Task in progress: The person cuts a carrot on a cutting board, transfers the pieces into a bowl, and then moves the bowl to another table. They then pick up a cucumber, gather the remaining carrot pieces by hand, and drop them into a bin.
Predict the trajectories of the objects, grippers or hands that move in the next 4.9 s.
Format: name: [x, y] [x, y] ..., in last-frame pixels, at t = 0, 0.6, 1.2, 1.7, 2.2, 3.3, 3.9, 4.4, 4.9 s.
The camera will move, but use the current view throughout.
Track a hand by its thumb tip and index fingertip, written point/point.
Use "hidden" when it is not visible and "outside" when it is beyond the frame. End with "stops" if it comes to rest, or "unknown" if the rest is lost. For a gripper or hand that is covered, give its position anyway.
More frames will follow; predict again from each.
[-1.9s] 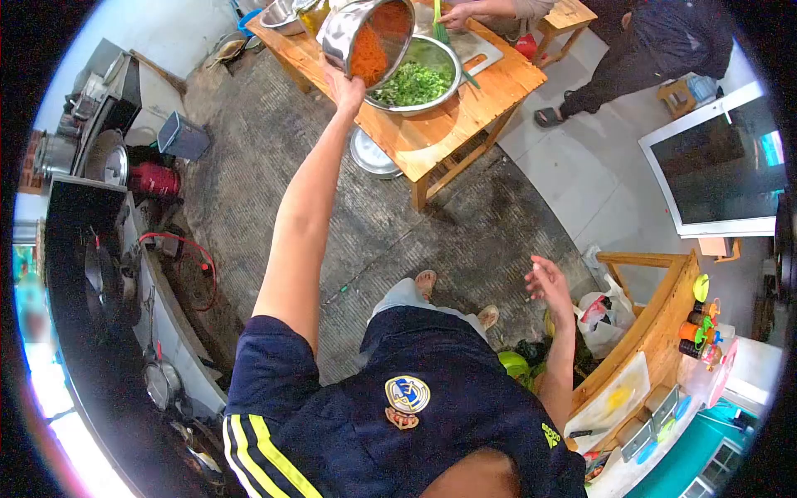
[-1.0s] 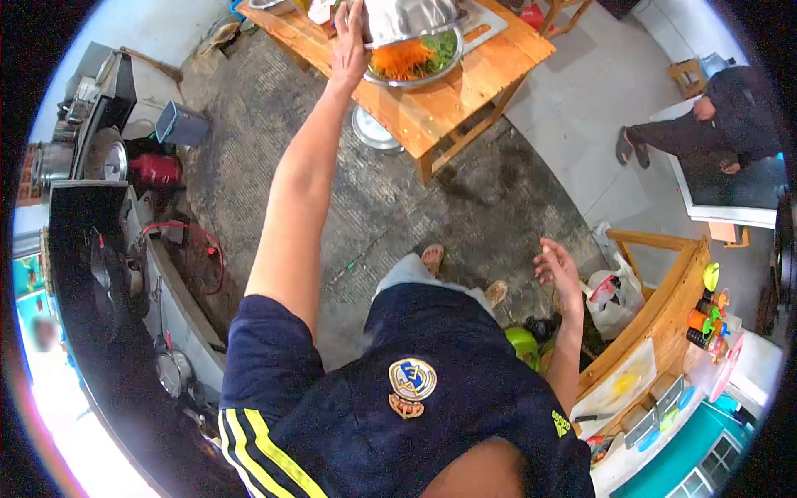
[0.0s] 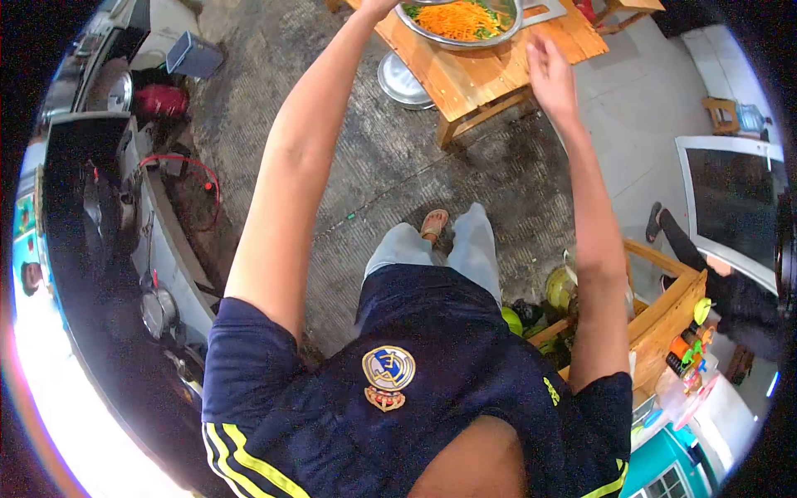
right hand: [531, 46]/[534, 33] outside outside outside outside outside outside outside outside

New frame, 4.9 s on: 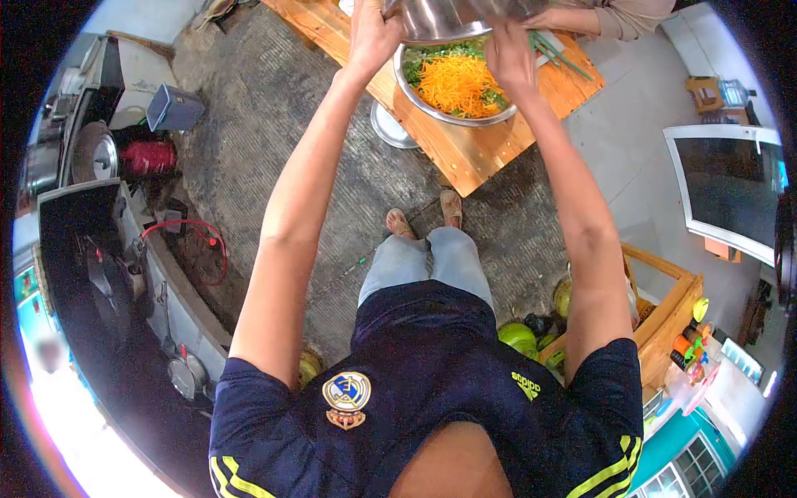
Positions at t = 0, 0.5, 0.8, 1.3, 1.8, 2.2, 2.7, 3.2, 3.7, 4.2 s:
stainless steel mixing bowl: [463, 15] [469, 18] [485, 21] [492, 18] [496, 15] [494, 14] [490, 8] [487, 6] stops
left hand: [393, 13]/outside [400, 19]/outside [406, 18]/outside [416, 14]/outside [422, 10]/outside [417, 6]/outside [410, 4]/outside [408, 8]/outside [407, 12]/outside [407, 15]/outside
right hand: [488, 40]/[485, 20] [446, 35]/[452, 27] [442, 21]/[450, 1] [435, 34]/[435, 8] [463, 24]/[469, 4] [457, 26]/[459, 16] [458, 18]/outside [452, 12]/outside [453, 27]/[476, 10] [453, 34]/[451, 20]

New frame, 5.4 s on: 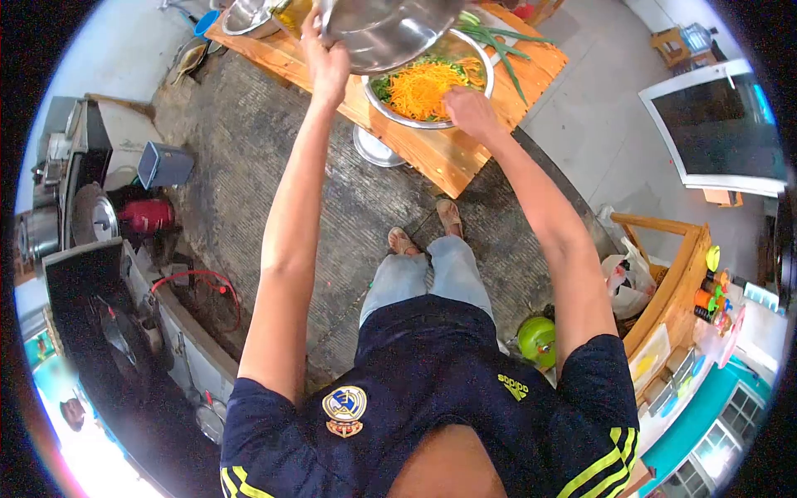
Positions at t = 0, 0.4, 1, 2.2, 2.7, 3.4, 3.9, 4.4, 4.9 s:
stainless steel mixing bowl: [389, 25] [356, 44] [517, 274] [687, 300] [691, 324] stops
small black-handled knife: hidden hidden [630, 402] [578, 442] [563, 449] stops
brown paper sheet: hidden hidden hidden [637, 425] [637, 425] [637, 425] [644, 429] [647, 439] [648, 440]
left hand: [339, 43]/[322, 11] [326, 101]/[330, 100] [483, 303]/[483, 291] [676, 296]/[669, 295] [672, 328]/[668, 317] [652, 394]/[659, 387] [649, 385]/[657, 380] [648, 402]/[653, 399] [642, 403]/[647, 401]
right hand: [450, 104]/[445, 96] [458, 113]/[469, 101] [576, 332]/[575, 333] [562, 443]/[562, 447] [547, 455]/[549, 458] [614, 455]/[614, 458] [628, 435]/[632, 435] [632, 441]/[633, 444] [632, 431]/[625, 433]

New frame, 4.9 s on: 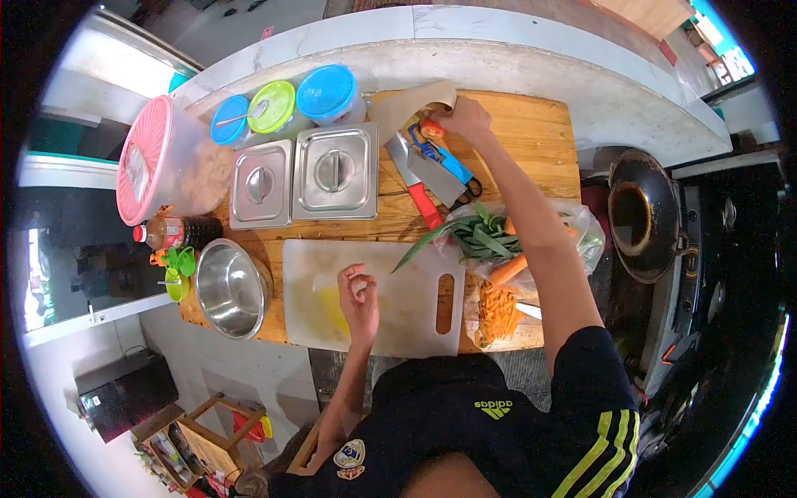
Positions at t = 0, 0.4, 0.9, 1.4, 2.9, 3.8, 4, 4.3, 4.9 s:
brown paper sheet: [408, 106] [388, 118] [388, 118] [388, 118] [388, 118] [399, 124] [403, 125] [404, 108] [315, 73]
cut red tomato: [431, 128] [443, 134] [333, 92] [326, 81] [326, 81] [326, 81] [326, 81] [326, 81] hidden
cucumber piece: [459, 104] [459, 104] [459, 104] [459, 104] [468, 79] [318, 103] stops
left hand: [373, 282]/[362, 268] [365, 293]/[356, 282] [341, 303]/[333, 294] [342, 311]/[336, 304] [356, 288]/[353, 282] [344, 298]/[340, 292] [340, 297]/[336, 290] [341, 297]/[337, 291] [337, 307]/[333, 301]
right hand: [431, 116]/[448, 111] [432, 125]/[450, 124] [318, 94]/[339, 73] [356, 72]/[382, 64] [478, 87]/[481, 77] [387, 117]/[385, 91] [417, 151]/[407, 128] [434, 109]/[431, 100] [326, 91]/[311, 81]

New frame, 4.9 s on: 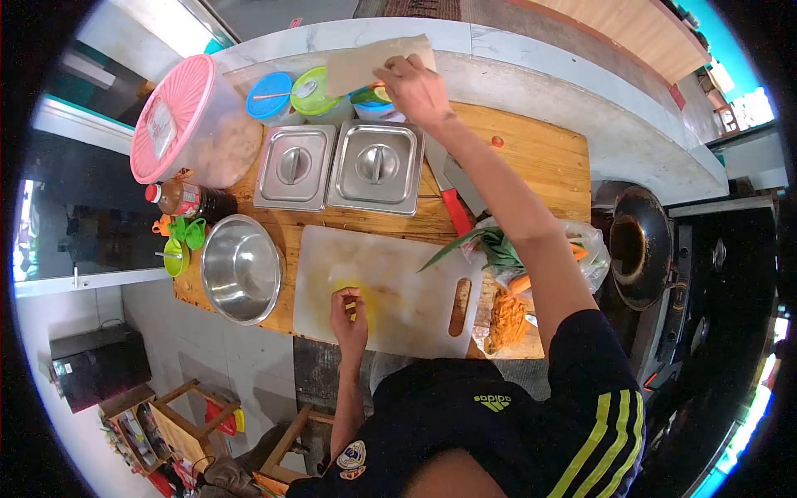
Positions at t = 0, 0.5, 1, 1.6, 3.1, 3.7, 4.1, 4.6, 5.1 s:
brown paper sheet: [379, 65] [381, 82] stops
small round carrot end: [497, 142] [497, 142] [502, 135] [522, 168] [513, 315] stops
clear plastic bag of carrots and green onions: [528, 254] [528, 254] [528, 254] [528, 254] [552, 262] [564, 206] [573, 222] hidden hidden
left hand: [359, 300]/[357, 293] [369, 296]/[366, 290] [364, 304]/[361, 298] [380, 316]/[377, 311] [482, 246]/[484, 241] [515, 141]/[512, 141] [524, 171]/[517, 164] [379, 362]/[385, 345] [321, 422]/[326, 420]
right hand: [391, 85]/[379, 72] [393, 116]/[383, 103] [493, 141]/[499, 132] [525, 171]/[523, 166] [609, 245]/[611, 248] [621, 216]/[622, 210] [582, 251]/[590, 240] [544, 387]/[551, 379] [445, 416]/[447, 417]

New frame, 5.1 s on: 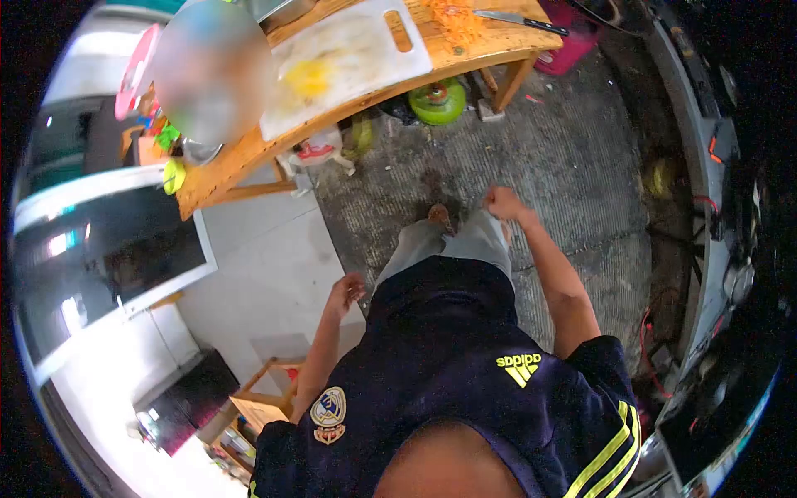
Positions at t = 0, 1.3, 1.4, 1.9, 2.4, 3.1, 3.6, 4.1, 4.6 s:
small black-handled knife: [521, 20] [521, 20] [521, 20] [521, 20] [508, 17] outside stops
left hand: [347, 272]/[356, 273] [436, 249]/[433, 238] [439, 246]/[435, 234] [414, 199]/[410, 192] [358, 93]/[359, 91] [384, 5]/outside [418, 38]/[428, 42] [467, 83]/[481, 81] [457, 83]/[468, 78]
right hand: [486, 199]/[492, 204] [557, 330]/[554, 332] [560, 329]/[557, 333] [550, 199]/[552, 204] [525, 23]/[518, 6] outside [424, 2]/outside [442, 27]/outside [449, 42]/[423, 20]

